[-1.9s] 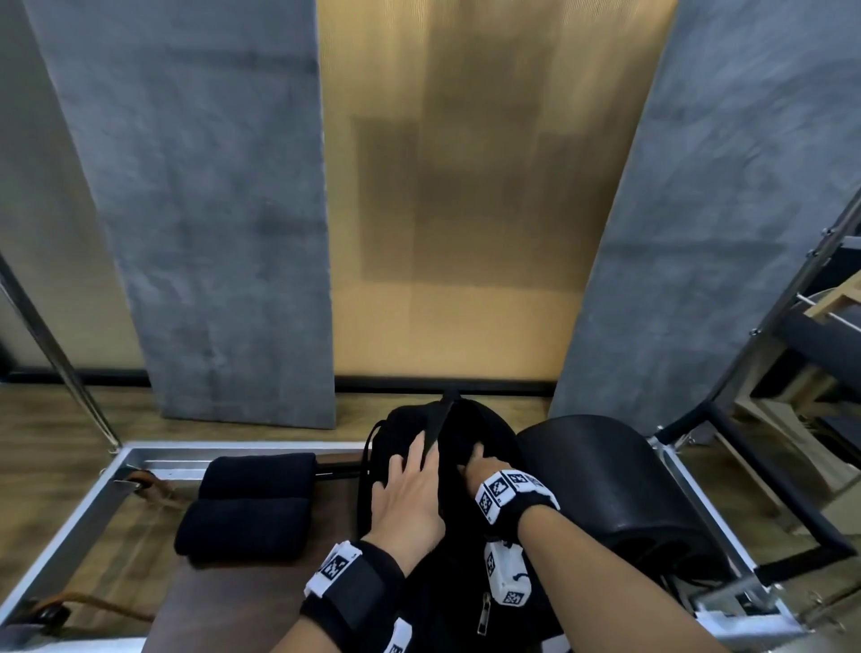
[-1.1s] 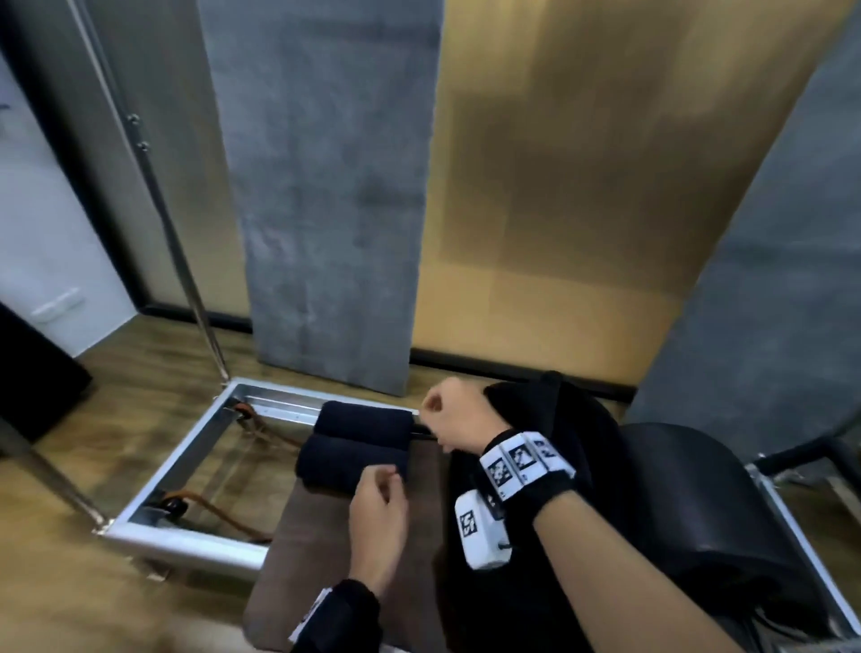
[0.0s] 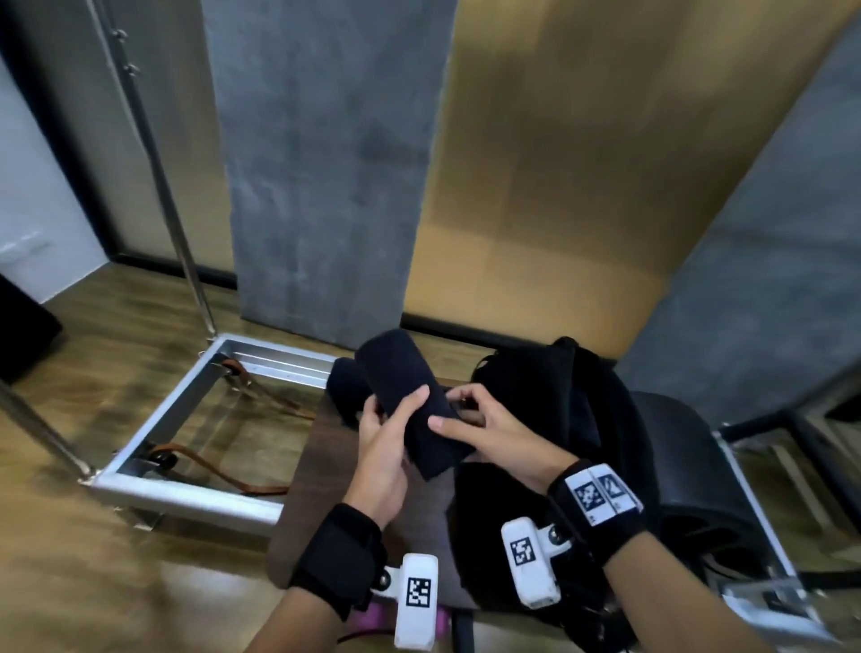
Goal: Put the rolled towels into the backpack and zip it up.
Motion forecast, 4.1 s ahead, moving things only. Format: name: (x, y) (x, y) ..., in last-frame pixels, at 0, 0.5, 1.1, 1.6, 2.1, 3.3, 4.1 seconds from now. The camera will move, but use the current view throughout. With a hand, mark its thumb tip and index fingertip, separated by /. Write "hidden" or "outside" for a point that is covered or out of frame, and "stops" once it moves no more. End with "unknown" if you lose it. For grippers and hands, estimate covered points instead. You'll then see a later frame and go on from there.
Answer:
rolled dark navy towel: (413, 401) (631, 368) (591, 472) hidden hidden hidden hidden
rolled dark navy towel: (347, 384) (347, 384) (347, 384) (347, 384) (347, 384) (405, 405) (625, 435)
black backpack: (558, 451) (570, 505) (583, 493) (598, 481) (580, 466) (580, 466) (602, 490)
left hand: (419, 393)/(405, 385) (619, 502)/(590, 455) (585, 443)/(574, 438) (607, 485)/(585, 461) (420, 405)/(429, 411) (411, 394)/(408, 399) (563, 411)/(560, 386)
right hand: (428, 425)/(440, 406) (633, 417)/(620, 382) (631, 488)/(604, 474) (614, 465)/(631, 437) (445, 365)/(448, 362) (415, 407)/(438, 407) (643, 425)/(638, 443)

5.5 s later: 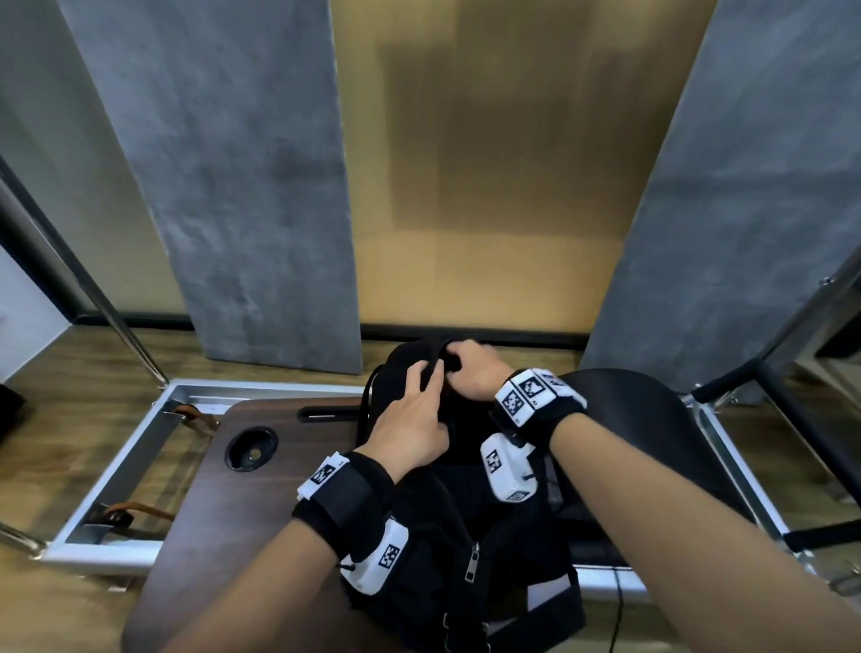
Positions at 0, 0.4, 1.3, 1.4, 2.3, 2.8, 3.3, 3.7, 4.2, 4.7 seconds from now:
black backpack: (457, 491) (458, 505) (449, 494) (443, 493) (429, 512) (455, 536) (468, 541) (472, 542) (465, 517) (474, 496)
left hand: (432, 429)/(441, 362) (445, 431)/(418, 428) (465, 498)/(456, 469) (460, 493)/(451, 464) (445, 612)/(466, 540) (456, 638)/(456, 605) (493, 593)/(459, 597) (496, 596)/(462, 597) (489, 508)/(451, 518) (487, 434)/(450, 467)
right hand: (448, 372)/(444, 363) (504, 479)/(531, 449) (505, 450)/(520, 453) (498, 435)/(516, 454) (484, 605)/(492, 592) (492, 611)/(478, 595) (493, 580)/(484, 583) (490, 536)/(484, 543) (482, 465)/(482, 466) (472, 400)/(475, 397)

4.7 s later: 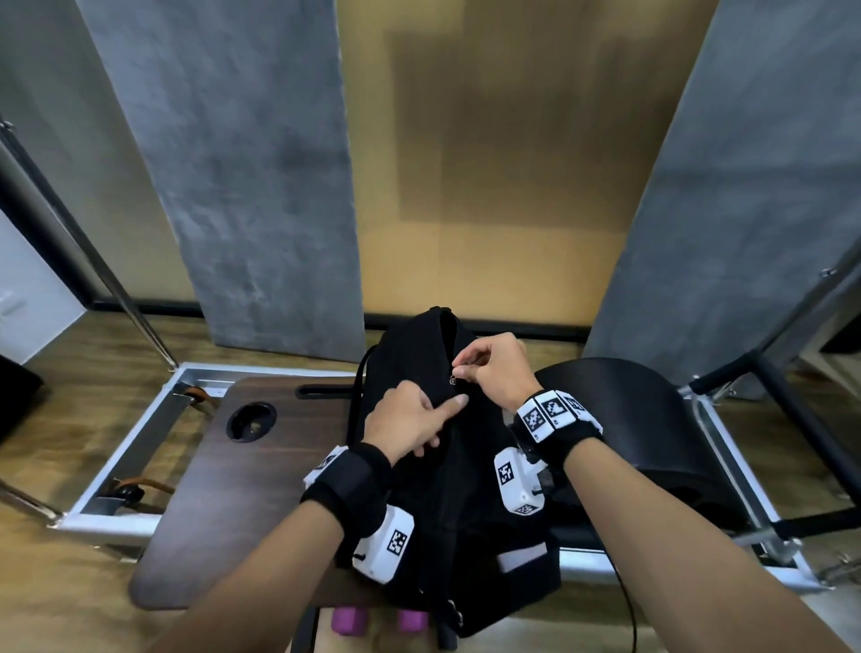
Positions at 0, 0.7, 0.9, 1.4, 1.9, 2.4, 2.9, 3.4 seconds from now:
black backpack: (451, 458) (446, 438) (443, 436) (449, 445) (446, 453) (450, 459) (458, 481) (405, 434)
left hand: (468, 404)/(434, 436) (455, 379)/(429, 399) (455, 380)/(429, 400) (449, 381)/(426, 394) (465, 469)/(456, 425) (463, 481)/(454, 436) (450, 339)/(473, 375) (319, 402)/(322, 401)
right hand: (457, 374)/(459, 371) (453, 314)/(452, 311) (451, 305)/(452, 302) (486, 366)/(488, 358) (524, 531)/(542, 513) (568, 493)/(564, 499) (499, 415)/(493, 417) (373, 441)/(365, 432)

